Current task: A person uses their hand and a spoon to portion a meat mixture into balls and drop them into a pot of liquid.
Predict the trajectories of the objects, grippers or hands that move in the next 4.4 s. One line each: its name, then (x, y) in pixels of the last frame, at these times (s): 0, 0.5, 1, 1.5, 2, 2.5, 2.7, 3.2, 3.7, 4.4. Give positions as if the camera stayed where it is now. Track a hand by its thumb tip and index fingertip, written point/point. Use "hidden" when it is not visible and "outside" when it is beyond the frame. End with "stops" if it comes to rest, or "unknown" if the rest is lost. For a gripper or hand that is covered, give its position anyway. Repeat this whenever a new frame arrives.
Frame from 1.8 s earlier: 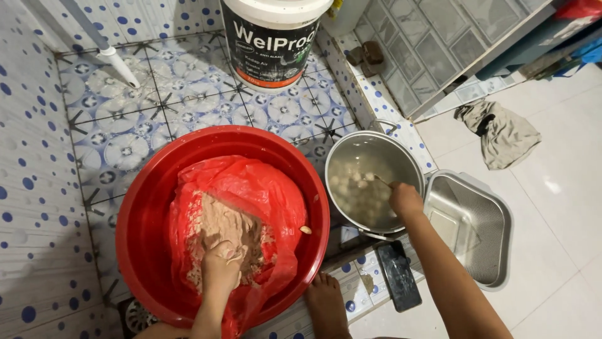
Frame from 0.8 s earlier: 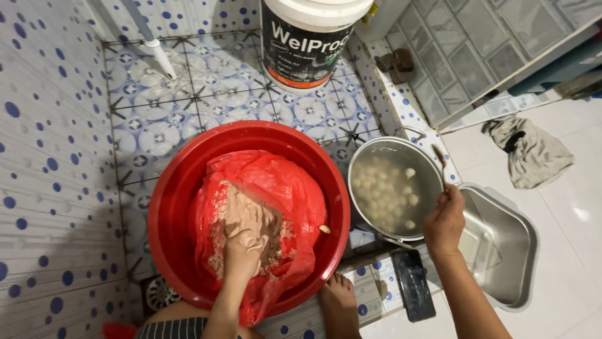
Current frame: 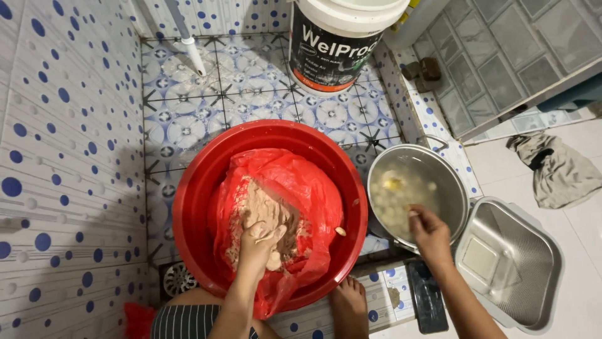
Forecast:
gold metal spoon: (402, 198) (311, 258) (317, 258) (317, 266) (321, 262) (321, 263) (320, 262) (320, 262) (320, 261) (326, 216)
raw meatball: hidden hidden hidden (270, 235) (259, 235) (248, 234) (252, 235) (262, 238) (266, 236) (272, 235)
left hand: (281, 230)/(277, 229) (281, 230)/(277, 224) (302, 236)/(300, 229) (290, 239)/(282, 240) (254, 228)/(252, 217) (272, 233)/(264, 235) (267, 230)/(265, 237) (285, 240)/(277, 238) (278, 234)/(276, 243) (294, 243)/(284, 241)
right hand: (410, 219)/(408, 210) (332, 268)/(322, 263) (336, 268)/(324, 267) (342, 278)/(332, 274) (344, 277)/(335, 273) (343, 278)/(334, 274) (342, 277)/(334, 274) (342, 278)/(334, 274) (344, 277)/(336, 271) (351, 258)/(342, 247)

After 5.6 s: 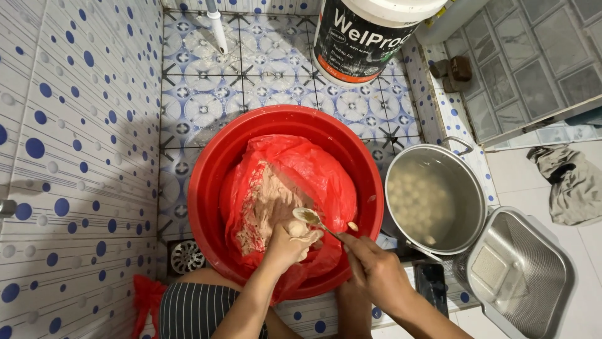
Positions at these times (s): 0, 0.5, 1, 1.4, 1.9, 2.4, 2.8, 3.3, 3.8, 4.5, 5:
gold metal spoon: (322, 225) (321, 240) (394, 206) (433, 210) (365, 223) (335, 259) (332, 251) (348, 242) stops
raw meatball: (297, 228) (303, 230) (383, 191) hidden hidden hidden hidden hidden hidden hidden hidden
left hand: (317, 234)/(312, 234) (308, 234)/(304, 227) (303, 229)/(298, 235) (301, 232)/(299, 235) (310, 226)/(302, 228) (326, 238)/(332, 233) (306, 216)/(308, 212) (291, 220)/(286, 209) (294, 214)/(298, 225) (308, 229)/(297, 233) (309, 229)/(306, 219)
right hand: (352, 256)/(342, 236) (344, 260)/(332, 252) (411, 228)/(405, 221) (442, 229)/(440, 222) (385, 243)/(377, 234) (351, 267)/(342, 265) (359, 265)/(347, 261) (370, 262)/(359, 255) stops

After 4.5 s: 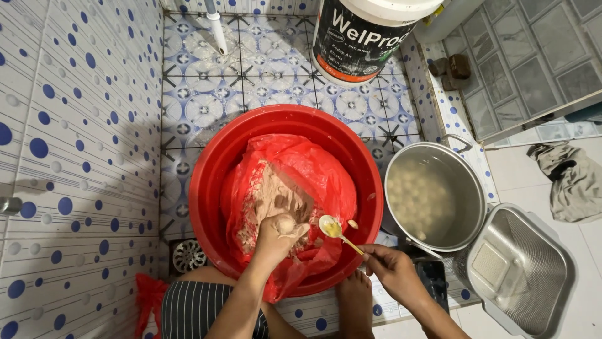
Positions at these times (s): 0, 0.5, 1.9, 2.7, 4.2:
gold metal spoon: (343, 238) (344, 238) (344, 237) (327, 225) (417, 208)
raw meatball: (286, 224) hidden (286, 225) (295, 228) (406, 194)
left hand: (305, 227)/(295, 231) (307, 227)/(304, 217) (303, 231)/(297, 232) (314, 237)/(311, 220) (304, 229)/(301, 231)
right hand: (366, 259)/(356, 252) (367, 259)/(356, 251) (366, 259)/(356, 251) (356, 254)/(347, 236) (430, 229)/(427, 220)

